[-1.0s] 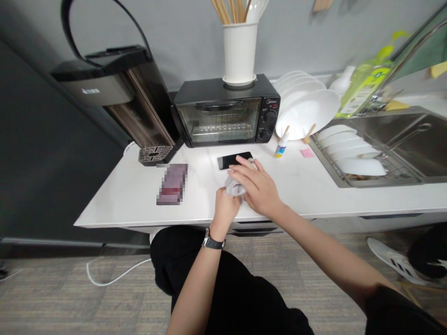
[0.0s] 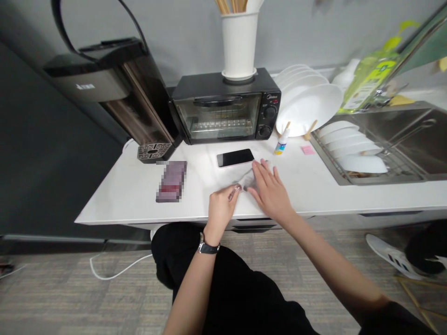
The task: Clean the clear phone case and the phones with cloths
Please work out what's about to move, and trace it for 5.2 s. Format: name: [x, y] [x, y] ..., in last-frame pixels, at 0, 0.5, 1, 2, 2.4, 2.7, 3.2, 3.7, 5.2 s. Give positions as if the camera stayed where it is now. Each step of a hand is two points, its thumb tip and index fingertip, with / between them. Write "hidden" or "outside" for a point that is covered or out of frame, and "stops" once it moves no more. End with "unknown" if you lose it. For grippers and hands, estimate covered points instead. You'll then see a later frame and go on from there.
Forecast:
light grey cleaning cloth: [256, 177] [259, 181] [240, 189] [230, 195] [239, 192] [262, 181] [257, 184] [234, 190] [260, 185]
clear phone case: [247, 180] [250, 180] [255, 175] [254, 177] [254, 179] [249, 184] [249, 184] [257, 179] [250, 187]
left hand: [235, 191]/[239, 193] [237, 190]/[242, 187] [231, 196]/[237, 198] [232, 197]/[236, 202] [233, 195]/[237, 199] [238, 192]/[245, 190] [239, 191]/[243, 189] [229, 196]/[235, 202] [240, 192]/[245, 189]
right hand: [244, 192]/[249, 165] [245, 194]/[260, 163] [236, 210]/[242, 174] [228, 212]/[231, 180] [231, 210]/[239, 177] [248, 190]/[259, 166] [245, 193]/[256, 173] [228, 192]/[233, 185] [254, 173]/[264, 183]

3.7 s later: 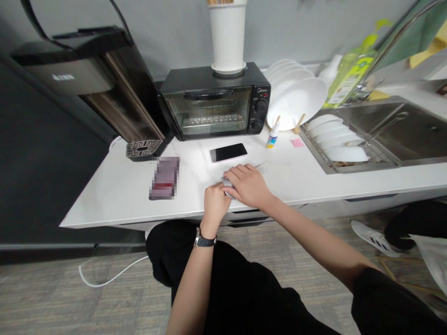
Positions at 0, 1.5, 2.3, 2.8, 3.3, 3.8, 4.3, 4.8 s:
light grey cleaning cloth: [229, 182] [255, 177] [249, 178] [246, 178] [249, 176] stops
clear phone case: [251, 171] [245, 179] [237, 183] [240, 179] [241, 178] [237, 184] [255, 169] [242, 179]
left hand: [224, 190]/[230, 195] [236, 185]/[240, 182] [229, 187]/[235, 190] [233, 184]/[237, 183] [234, 184]/[237, 183] [230, 186]/[234, 189] [221, 191]/[227, 199] [235, 185]/[238, 182]
right hand: [224, 184]/[229, 178] [248, 165]/[258, 176] [234, 173]/[241, 181] [240, 167]/[248, 176] [241, 164]/[253, 174] [228, 173]/[242, 178] [213, 182]/[221, 184] [246, 166]/[247, 172]

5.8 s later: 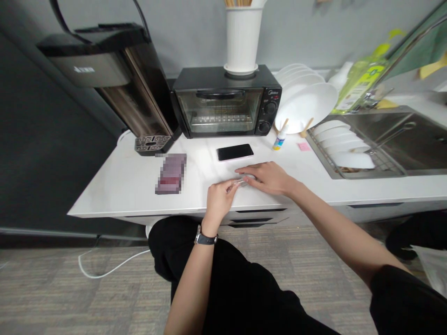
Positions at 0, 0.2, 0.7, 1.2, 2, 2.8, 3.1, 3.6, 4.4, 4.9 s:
light grey cleaning cloth: [246, 178] [246, 179] [246, 179] [243, 183] [238, 188] [273, 168] [247, 178] [248, 175] [268, 174] [279, 173]
clear phone case: [242, 181] [243, 181] [243, 180] [263, 175] [240, 188] [255, 173] [242, 184] [244, 180] [246, 179] [248, 178]
left hand: [238, 184]/[242, 182] [239, 184]/[242, 183] [238, 185]/[242, 182] [227, 190]/[232, 197] [232, 189]/[238, 192] [244, 179]/[249, 175] [239, 185]/[243, 191] [243, 180]/[244, 189] [246, 178]/[248, 187] [253, 183]/[251, 180]
right hand: [243, 178]/[236, 171] [244, 179]/[234, 175] [244, 180]/[236, 180] [216, 194]/[213, 173] [226, 197]/[225, 172] [293, 165]/[263, 136] [237, 188]/[237, 175] [242, 170]/[242, 170] [247, 168]/[238, 170] [298, 155]/[268, 145]

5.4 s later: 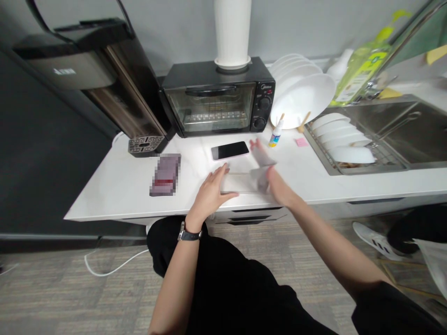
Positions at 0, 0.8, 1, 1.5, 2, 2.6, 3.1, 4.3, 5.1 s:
light grey cleaning cloth: [262, 170] [239, 180] [250, 177] [253, 177] [245, 177] [237, 181] [237, 181] [234, 182] [249, 175]
clear phone case: [243, 181] [230, 182] [233, 182] [235, 182] [233, 182] [229, 183] hidden hidden [235, 181]
left hand: [235, 194]/[227, 162] [232, 194]/[220, 161] [234, 195]/[223, 161] [232, 195]/[224, 165] [230, 194]/[224, 165] [231, 194]/[226, 167] [231, 193]/[232, 178] [228, 193]/[225, 168] [232, 195]/[225, 168]
right hand: [268, 168]/[254, 142] [231, 206]/[234, 176] [239, 201]/[249, 172] [238, 200]/[246, 169] [233, 199]/[241, 169] [236, 195]/[234, 170] [237, 203]/[232, 179] [222, 210]/[230, 177] [240, 196]/[247, 172]

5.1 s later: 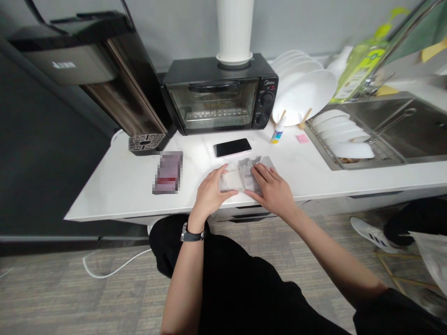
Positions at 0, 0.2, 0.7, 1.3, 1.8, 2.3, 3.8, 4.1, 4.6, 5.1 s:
light grey cleaning cloth: [253, 172] [251, 172] [252, 173] [249, 171] [253, 173] [251, 176] [251, 179] [249, 181] [249, 182] [259, 187]
right hand: [244, 193]/[250, 169] [247, 195]/[250, 170] [246, 193]/[249, 172] [246, 184]/[248, 172] [248, 178]/[251, 173] [241, 197]/[243, 178] [257, 186]/[253, 168] [241, 208]/[243, 174] [250, 205]/[246, 175] [265, 175]/[265, 188]

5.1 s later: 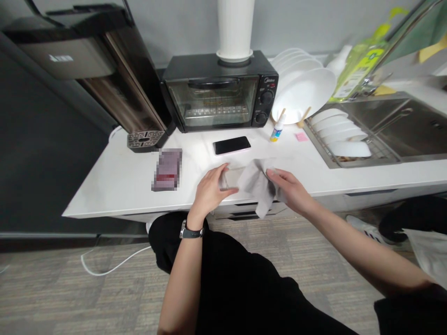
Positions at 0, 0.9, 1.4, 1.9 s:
light grey cleaning cloth: [259, 184] [250, 183] [253, 181] [249, 181]
left hand: [234, 189]/[229, 164] [234, 190]/[229, 164] [235, 191]/[239, 171] [233, 184]/[237, 168]
right hand: [265, 172]/[264, 186] [247, 175]/[249, 170] [254, 167]/[251, 161] [245, 193]/[239, 167]

